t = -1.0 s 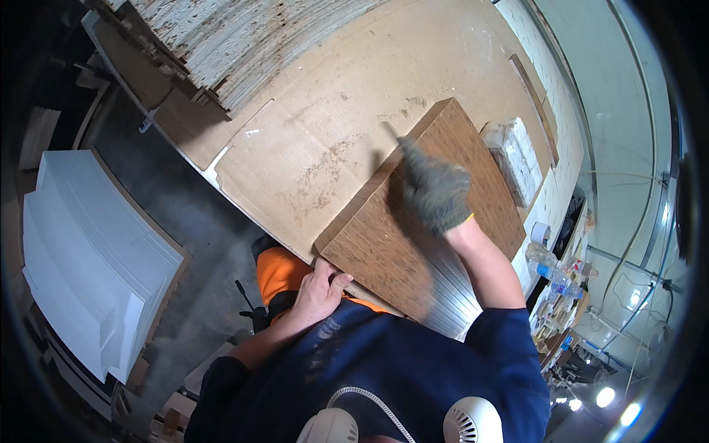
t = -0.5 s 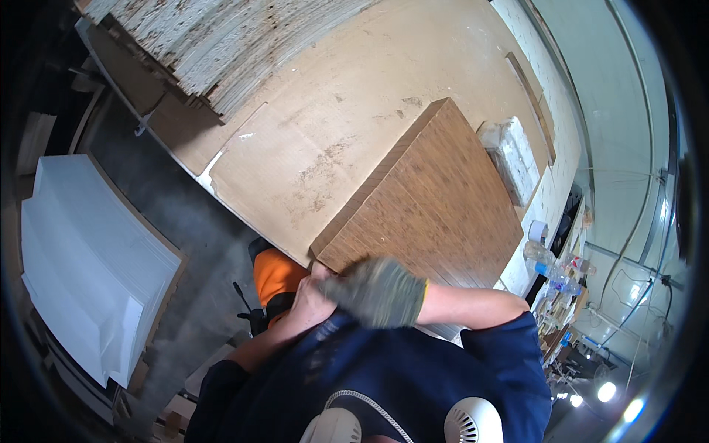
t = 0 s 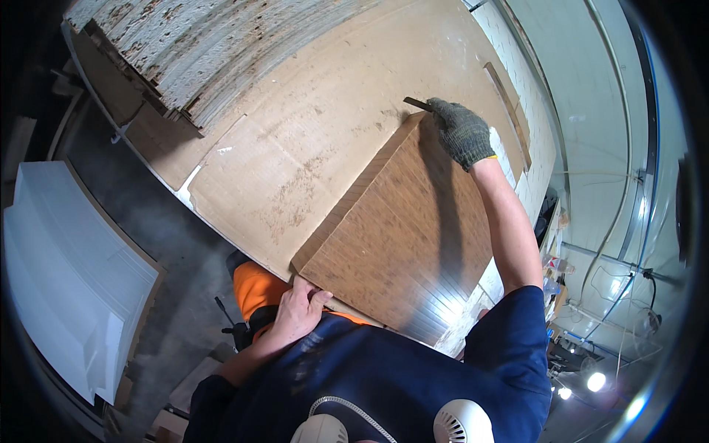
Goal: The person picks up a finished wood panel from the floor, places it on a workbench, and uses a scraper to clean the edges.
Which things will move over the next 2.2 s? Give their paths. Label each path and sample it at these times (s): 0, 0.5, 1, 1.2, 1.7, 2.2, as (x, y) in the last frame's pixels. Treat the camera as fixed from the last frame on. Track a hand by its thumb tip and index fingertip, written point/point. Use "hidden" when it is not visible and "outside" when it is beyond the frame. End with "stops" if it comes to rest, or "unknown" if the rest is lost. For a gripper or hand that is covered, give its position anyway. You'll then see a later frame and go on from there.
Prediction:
thin dark metal scraper blade: (419, 104) (423, 105) (360, 167) (328, 209) (319, 223) (311, 237)
right hand: (441, 118)/(434, 103) (446, 121)/(435, 106) (378, 204)/(374, 184) (352, 243)/(346, 222) (342, 260)/(333, 245) (341, 266)/(336, 246)

